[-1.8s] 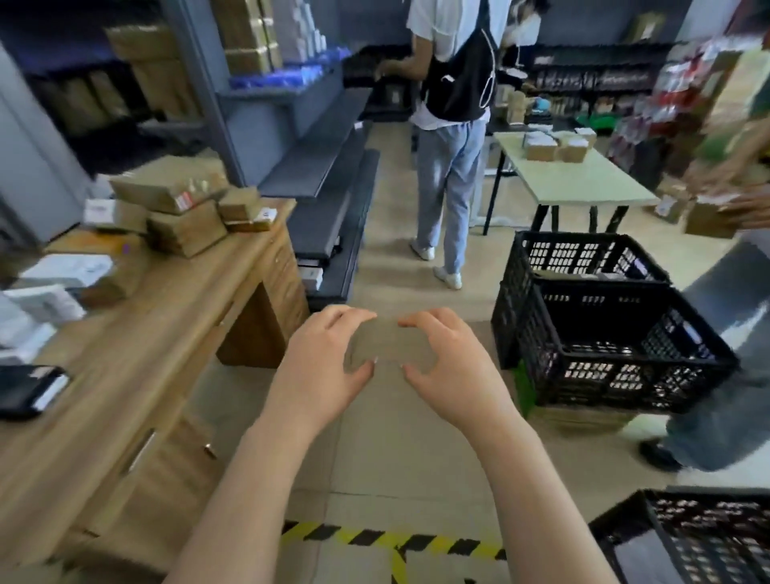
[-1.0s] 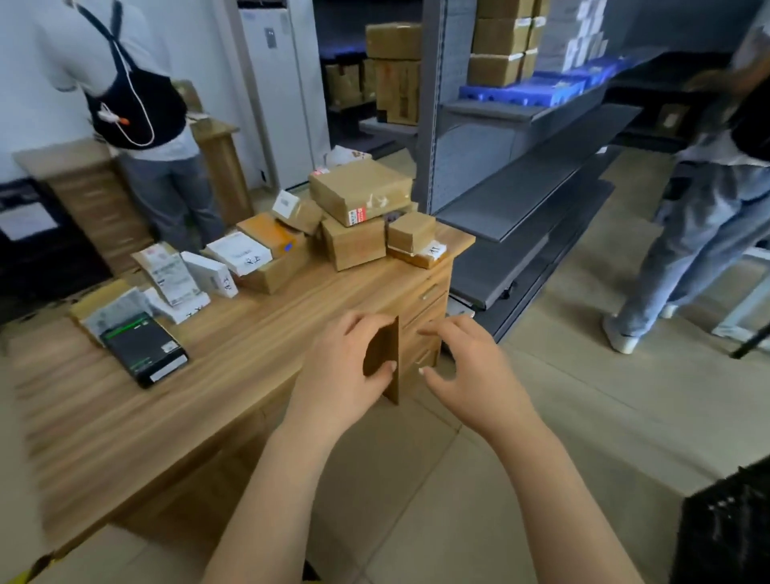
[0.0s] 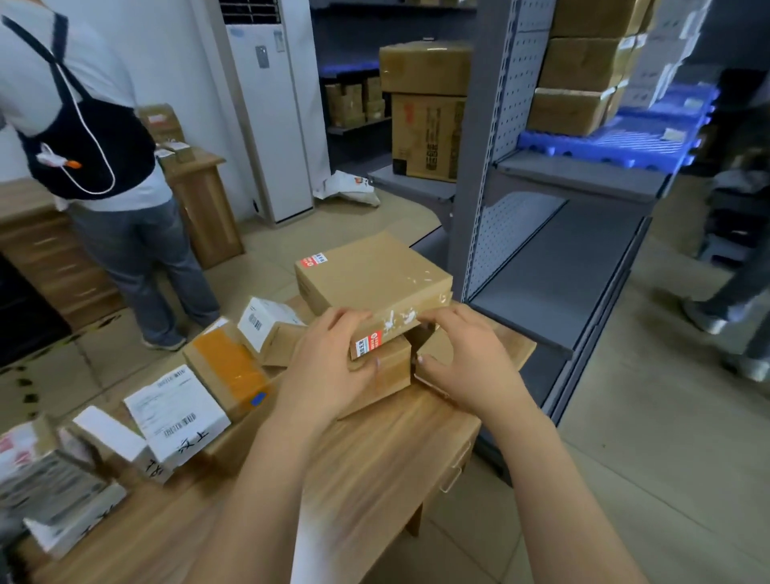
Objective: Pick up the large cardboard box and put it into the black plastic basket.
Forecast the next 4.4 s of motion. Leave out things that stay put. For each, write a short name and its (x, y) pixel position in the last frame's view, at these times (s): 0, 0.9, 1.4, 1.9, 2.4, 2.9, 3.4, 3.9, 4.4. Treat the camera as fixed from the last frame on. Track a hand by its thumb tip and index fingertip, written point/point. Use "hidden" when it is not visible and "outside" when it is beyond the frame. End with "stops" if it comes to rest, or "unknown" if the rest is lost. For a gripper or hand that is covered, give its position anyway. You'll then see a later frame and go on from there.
large flat cardboard box with red sticker: (374, 289) (374, 283) (352, 240) (217, 285) (152, 511) (237, 567) (235, 552) outside outside
left hand: (379, 359)/(372, 308) (391, 321)/(353, 284) (379, 298)/(339, 257) (272, 392)/(198, 344) outside outside outside outside outside
right hand: (420, 356)/(415, 315) (426, 306)/(410, 262) (417, 278)/(403, 228) (331, 341)/(307, 270) (281, 551)/(236, 475) outside/(294, 529) outside/(288, 519) outside outside

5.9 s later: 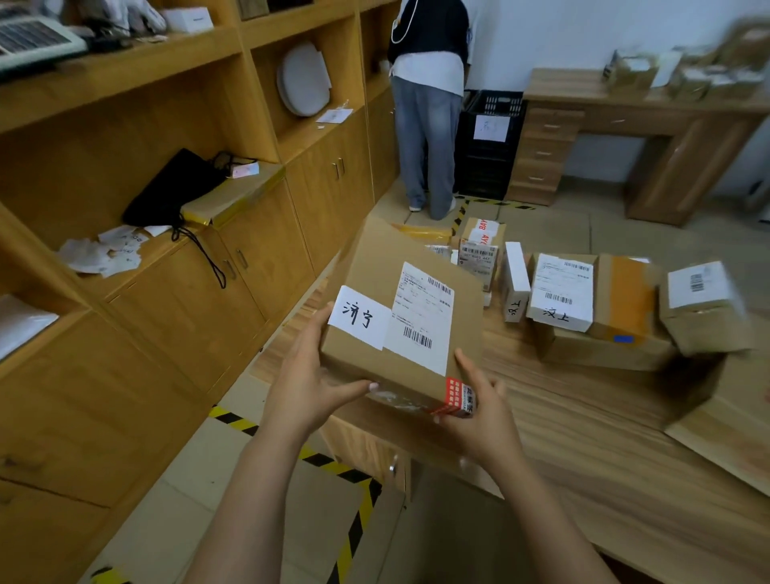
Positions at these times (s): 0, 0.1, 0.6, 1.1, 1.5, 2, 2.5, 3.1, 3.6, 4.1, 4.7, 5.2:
large flat cardboard box with red sticker: (404, 313) (416, 288) (520, 191) (737, 73) outside outside outside (761, 167) (722, 202) (693, 234) (702, 230) (724, 243)
left hand: (378, 387)/(336, 300) (388, 370)/(331, 272) (464, 308)/(390, 198) (614, 262)/(536, 111) (695, 260)/(633, 101) (714, 274)/(656, 118) (692, 285)/(632, 134) (623, 312)/(574, 172) (603, 333)/(541, 196) (594, 356)/(528, 229) (641, 363)/(561, 249) (697, 376)/(598, 273)
right hand: (435, 418)/(459, 349) (451, 397)/(475, 327) (561, 322)/(596, 243) (747, 281)/outside outside outside outside outside (760, 377)/outside (737, 391)/outside (757, 369)/outside outside

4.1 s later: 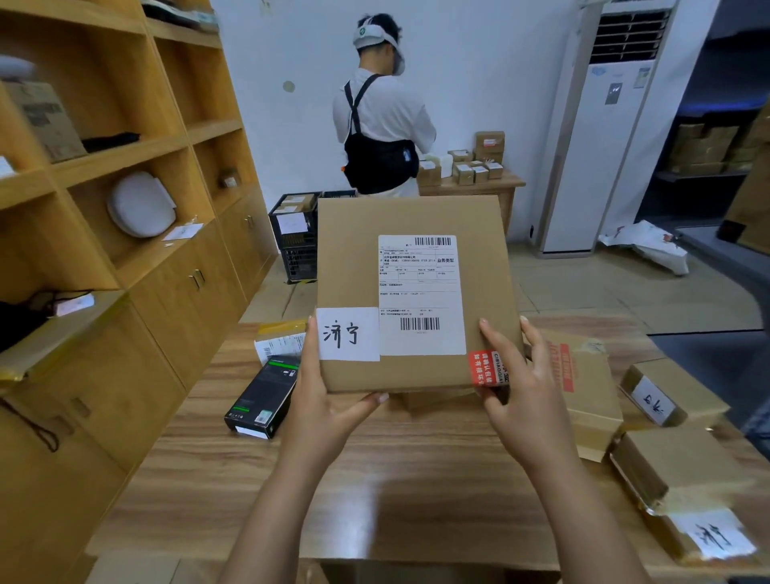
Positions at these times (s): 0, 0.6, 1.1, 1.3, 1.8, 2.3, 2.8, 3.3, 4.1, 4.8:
large flat cardboard box with red sticker: (416, 294) (435, 287) (456, 291) (464, 286) (401, 338) outside hidden hidden hidden hidden
left hand: (388, 397)/(314, 314) (422, 390)/(339, 324) (457, 387)/(368, 335) (465, 382)/(378, 334) (423, 433)/(326, 395) unknown
right hand: (484, 389)/(483, 319) (497, 368)/(487, 302) (509, 362)/(498, 301) (512, 355)/(505, 295) (462, 388)/(442, 334) outside unknown

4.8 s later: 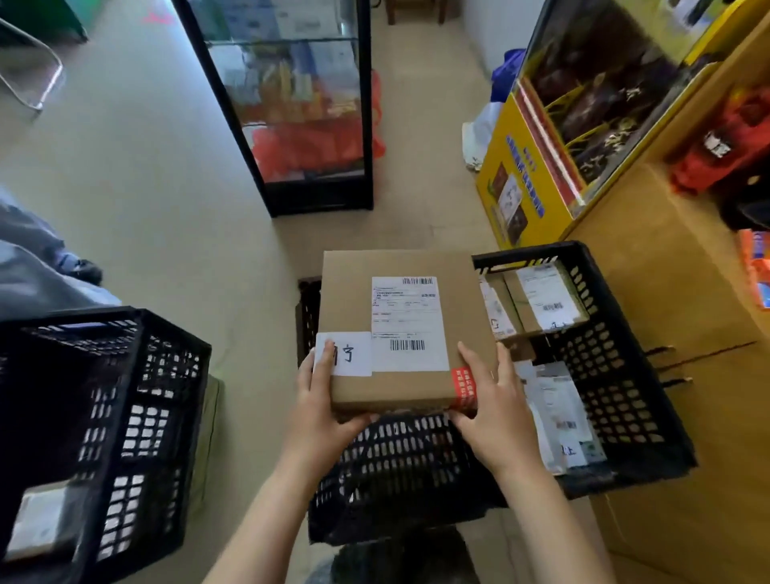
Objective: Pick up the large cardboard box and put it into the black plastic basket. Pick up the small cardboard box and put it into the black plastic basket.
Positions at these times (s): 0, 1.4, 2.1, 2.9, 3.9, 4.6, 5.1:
large flat cardboard box with red sticker: (404, 330) (382, 357) (374, 358) (373, 360) (373, 360) hidden hidden
left hand: (373, 416)/(331, 340) (366, 413)/(341, 374) (359, 407)/(336, 376) (369, 403)/(351, 367) unknown
right hand: (450, 405)/(465, 338) (414, 404)/(413, 364) (409, 403)/(408, 367) (399, 398)/(395, 364) unknown

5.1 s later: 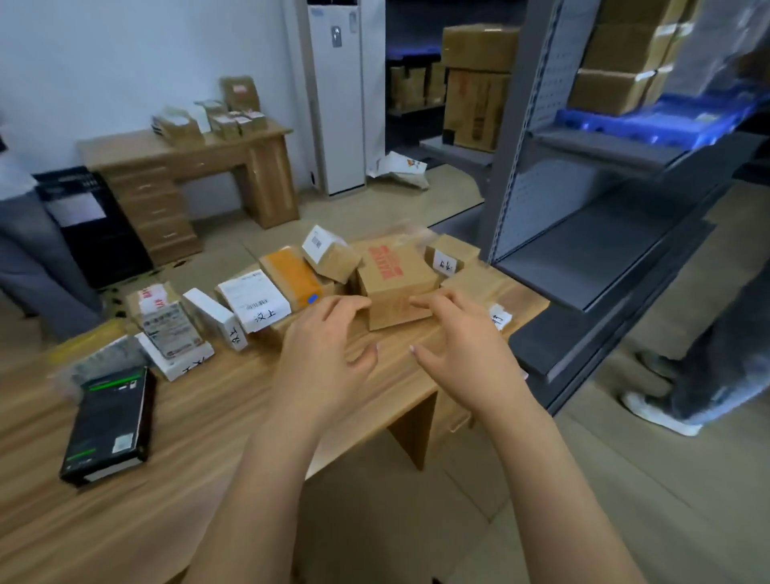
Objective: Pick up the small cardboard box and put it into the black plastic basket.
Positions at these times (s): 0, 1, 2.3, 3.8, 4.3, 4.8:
small cardboard box with white shipping label: (331, 254) (333, 238) (379, 229) (384, 208) (376, 171) (374, 166)
left hand: (377, 344)/(369, 301) (342, 248)/(332, 219) (392, 244)/(380, 216) (379, 223)/(366, 192) (370, 199)/(359, 163) (369, 194)/(356, 155)
right hand: (412, 346)/(410, 296) (365, 248)/(362, 221) (393, 238)/(387, 217) (397, 217)/(394, 184) (394, 186)/(392, 144) (391, 181)/(392, 142)

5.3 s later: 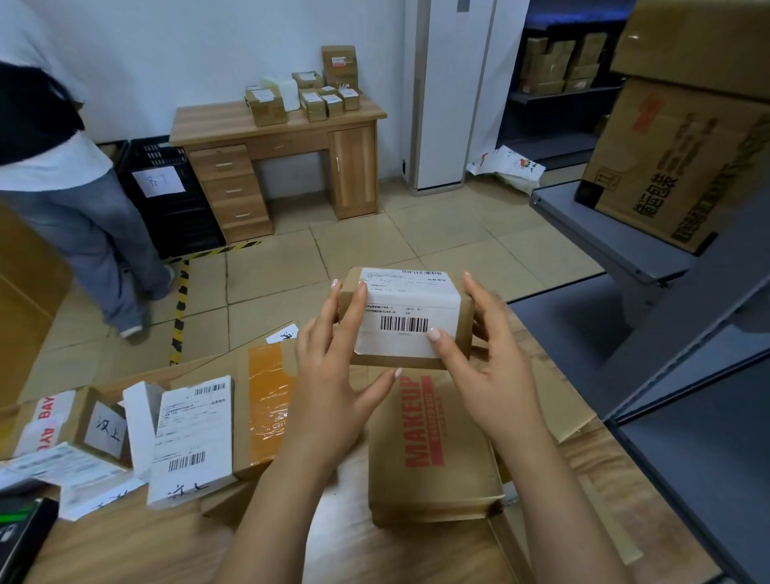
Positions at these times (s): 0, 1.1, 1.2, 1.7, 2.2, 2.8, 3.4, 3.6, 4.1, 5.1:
small cardboard box with white shipping label: (405, 317) (361, 319) (335, 330) (39, 505) hidden hidden hidden hidden hidden hidden
left hand: (402, 372)/(364, 283) (343, 385)/(312, 323) (318, 396)/(282, 334) outside unknown
right hand: (434, 331)/(465, 271) (394, 368)/(382, 319) (372, 375)/(354, 328) (133, 523)/(77, 474) unknown

